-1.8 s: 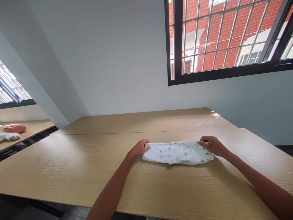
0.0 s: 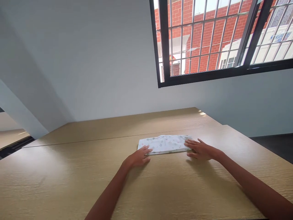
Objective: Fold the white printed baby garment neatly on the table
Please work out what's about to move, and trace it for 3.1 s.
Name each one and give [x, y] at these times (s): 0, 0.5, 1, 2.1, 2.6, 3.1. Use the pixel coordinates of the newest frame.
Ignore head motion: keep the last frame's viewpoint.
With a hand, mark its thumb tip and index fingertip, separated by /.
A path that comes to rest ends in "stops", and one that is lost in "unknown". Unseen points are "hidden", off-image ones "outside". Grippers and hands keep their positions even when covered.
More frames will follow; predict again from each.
white printed baby garment: [165, 144] [166, 150] [166, 151] [165, 152] [165, 151] [166, 154]
left hand: [150, 158]/[152, 151] [172, 156]/[172, 143] [167, 156]/[161, 145] [170, 154]/[168, 140] [169, 155]/[165, 140] [166, 162]/[162, 142]
right hand: [188, 154]/[184, 146] [165, 148]/[163, 140] [168, 154]/[168, 142] [154, 146]/[155, 137] [156, 151]/[157, 139] [159, 160]/[158, 142]

